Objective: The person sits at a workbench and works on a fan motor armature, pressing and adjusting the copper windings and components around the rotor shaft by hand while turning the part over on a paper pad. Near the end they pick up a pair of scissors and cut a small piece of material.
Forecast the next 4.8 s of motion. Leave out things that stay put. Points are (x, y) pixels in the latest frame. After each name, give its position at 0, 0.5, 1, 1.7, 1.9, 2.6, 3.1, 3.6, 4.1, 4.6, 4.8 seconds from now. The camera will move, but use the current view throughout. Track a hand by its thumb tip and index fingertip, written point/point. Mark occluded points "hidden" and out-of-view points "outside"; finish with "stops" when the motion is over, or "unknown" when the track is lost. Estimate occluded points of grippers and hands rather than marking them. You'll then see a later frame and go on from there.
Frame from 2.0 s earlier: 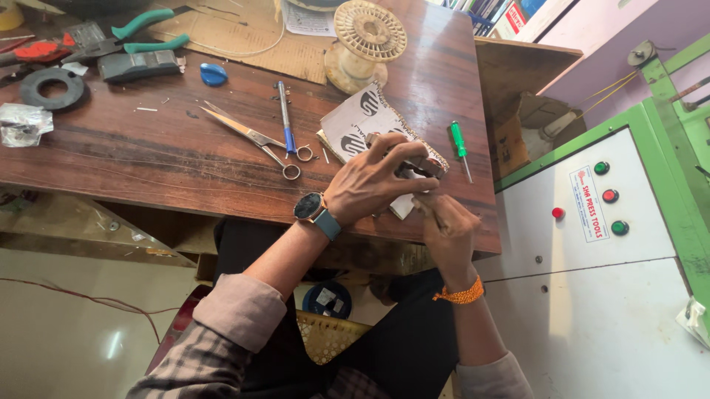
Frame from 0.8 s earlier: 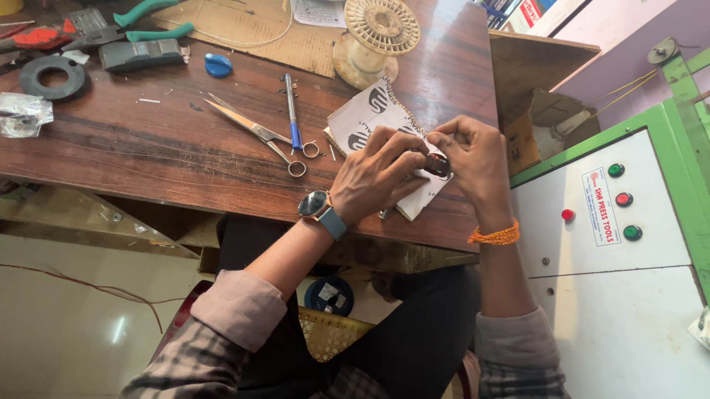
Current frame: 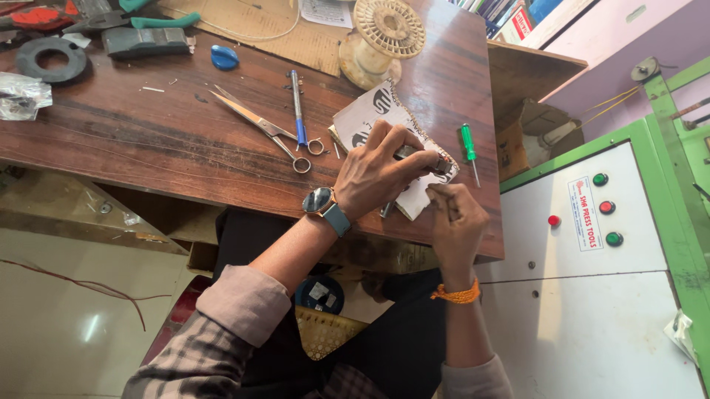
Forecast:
copper-wound fan armature with shaft: (428, 163) (430, 168) (430, 165) (429, 161) (426, 160) (429, 171) (428, 164) (426, 163) (421, 160) (397, 154) (392, 154)
thin dark pushing tool: hidden (436, 222) (477, 177) (470, 187) (468, 189) (454, 221) (468, 167) (465, 175) (463, 183) (420, 186) (413, 194)
left hand: (425, 173)/(435, 157) (421, 194)/(432, 187) (420, 176)/(414, 166) (429, 174)/(439, 147) (428, 172)/(431, 145) (423, 193)/(428, 188) (421, 174)/(416, 166) (429, 183)/(428, 148) (420, 173)/(424, 144) (386, 167)/(398, 138) (378, 164)/(395, 134)
right hand: (431, 190)/(433, 187) (421, 207)/(423, 201) (452, 162)/(457, 160) (454, 155)/(454, 151) (447, 178)/(445, 173) (432, 207)/(436, 198) (442, 152)/(446, 149) (437, 137)/(439, 137) (441, 174)/(444, 170) (409, 172)/(414, 170) (395, 182)/(400, 174)

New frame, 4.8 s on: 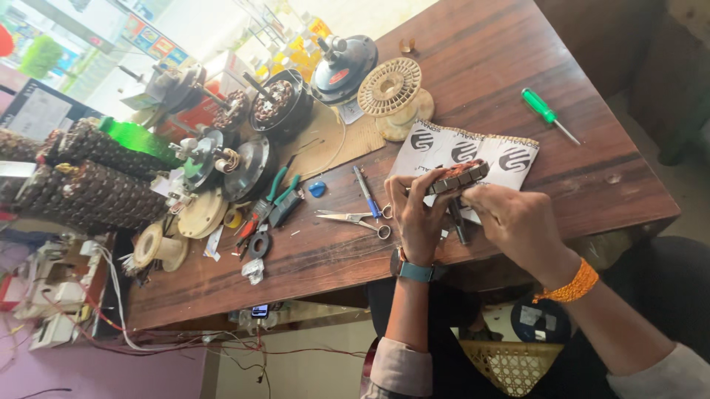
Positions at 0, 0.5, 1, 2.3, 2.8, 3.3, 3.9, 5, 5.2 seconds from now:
copper-wound fan armature with shaft: (456, 178) (467, 180) (464, 182) (470, 180) (469, 180) (467, 183) (471, 179) (478, 190) (466, 189)
thin dark pushing tool: (499, 201) (496, 226) (507, 196) hidden (522, 216) (523, 203) (525, 188) (522, 245) (527, 243)
left hand: (453, 191)/(441, 165) (475, 206)/(485, 200) (456, 193)/(449, 196) (467, 198)/(470, 184) (467, 198)/(459, 197) (470, 198)/(459, 199) (465, 193)/(445, 176) (485, 221)/(503, 204) (472, 232)/(456, 209)
right hand: (470, 202)/(469, 194) (480, 216)/(485, 213) (478, 196)/(484, 192) (481, 213)/(477, 209) (493, 214)/(496, 208) (463, 155)/(465, 148) (498, 184)/(502, 179) (506, 236)/(503, 227) (509, 233)/(502, 225)

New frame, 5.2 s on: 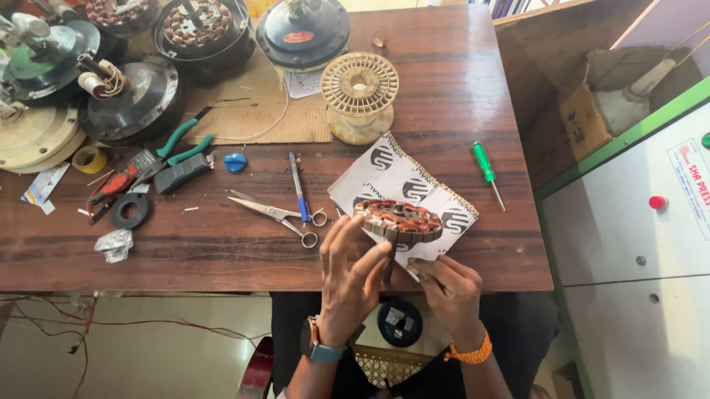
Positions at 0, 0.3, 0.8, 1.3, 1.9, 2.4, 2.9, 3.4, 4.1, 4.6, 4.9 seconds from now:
thin dark pushing tool: (430, 279) (431, 275) (417, 284) (436, 282) (443, 274) (448, 268) (421, 248) (410, 275) (422, 289) (444, 246) (440, 217)
left hand: (389, 260)/(390, 242) (391, 257)/(420, 250) (392, 261)/(403, 247) (393, 244)/(383, 248) (418, 256)/(395, 219) (413, 251)/(400, 221) (394, 232)/(401, 200) (376, 249)/(404, 248) (403, 267)/(402, 255) (400, 248)/(390, 249) (402, 245)/(393, 247)
right hand: (417, 265)/(415, 258) (418, 261)/(417, 253) (401, 271)/(404, 262) (415, 271)/(420, 261) (410, 193)/(413, 187) (425, 251)/(426, 245) (405, 237)/(409, 235) (397, 261)/(400, 255) (401, 278)/(403, 269) (415, 235)/(421, 227) (414, 213)/(412, 204)

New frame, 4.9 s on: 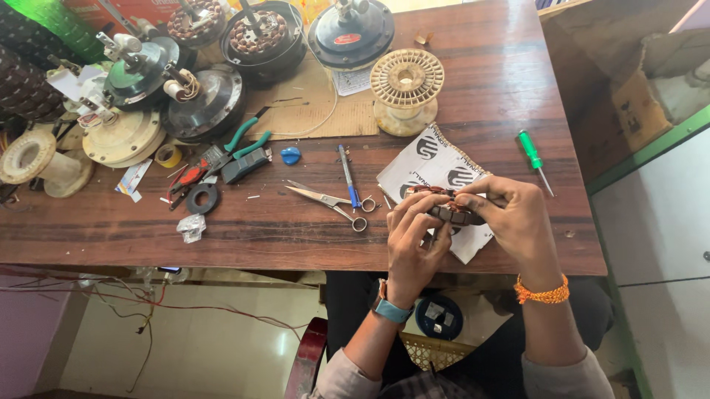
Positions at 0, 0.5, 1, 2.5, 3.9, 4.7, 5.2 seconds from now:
copper-wound fan armature with shaft: (446, 206) (447, 203) (455, 204) (442, 204) (462, 206) (443, 204) (465, 202)
thin dark pushing tool: (488, 199) (494, 215) (500, 231) (489, 203) (480, 259) (486, 201) (507, 214)
left hand: (451, 226)/(443, 228) (465, 232)/(443, 200) (464, 228)/(461, 193) (443, 223)/(436, 225) (448, 245)/(479, 233) (453, 219)/(444, 222) (477, 223)/(474, 192)
right hand: (462, 196)/(460, 188) (464, 180)/(469, 177) (475, 223)/(480, 217) (462, 196)/(467, 190) (463, 248)/(465, 239) (462, 191)/(464, 184) (491, 183)/(493, 179)

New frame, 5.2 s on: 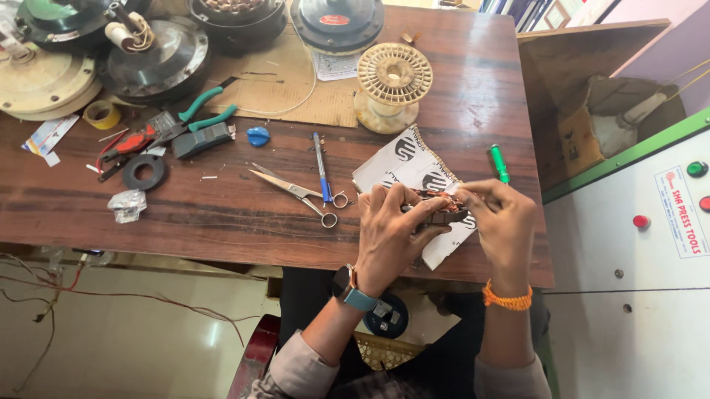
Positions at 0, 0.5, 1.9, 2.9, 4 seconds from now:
thin dark pushing tool: (473, 225) (489, 240) (464, 270) hidden (461, 243)
left hand: (444, 231)/(446, 200) (444, 231)/(435, 198) (440, 245)/(436, 235) (430, 227)/(420, 230) (433, 235)/(427, 193)
right hand: (460, 192)/(461, 188) (462, 223)/(467, 220) (443, 256)/(449, 248) (438, 181)/(439, 175) (444, 233)/(447, 232)

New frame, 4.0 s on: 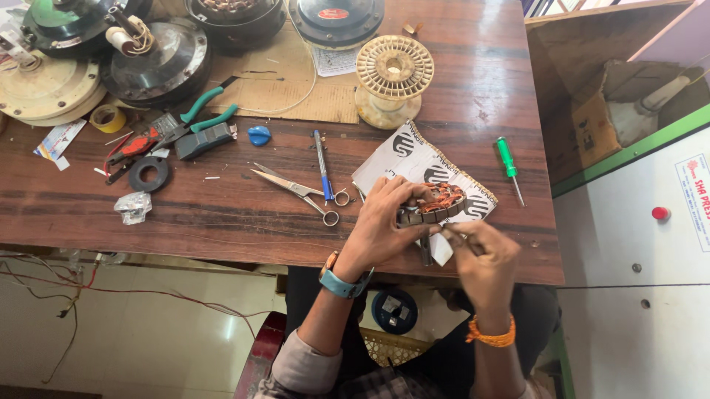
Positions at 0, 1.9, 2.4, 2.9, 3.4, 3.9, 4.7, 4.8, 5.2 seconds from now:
copper-wound fan armature with shaft: (429, 205) (443, 194) stops
steel scissors: (301, 190) (301, 190) (301, 190) (301, 190) (301, 190) (303, 188) (366, 229) (368, 229) (404, 289)
small white insulation piece: hidden (154, 149) (154, 149) (172, 163) (215, 216) (250, 261) (227, 258) (247, 258) (252, 265)
left hand: (436, 231)/(429, 188) (183, 173)/(169, 151) (194, 163)/(148, 112) (190, 170)/(165, 138) (234, 231)/(208, 203) (238, 270)/(243, 255) (233, 253)/(228, 248) (251, 255)/(245, 247) (252, 265)/(231, 253)

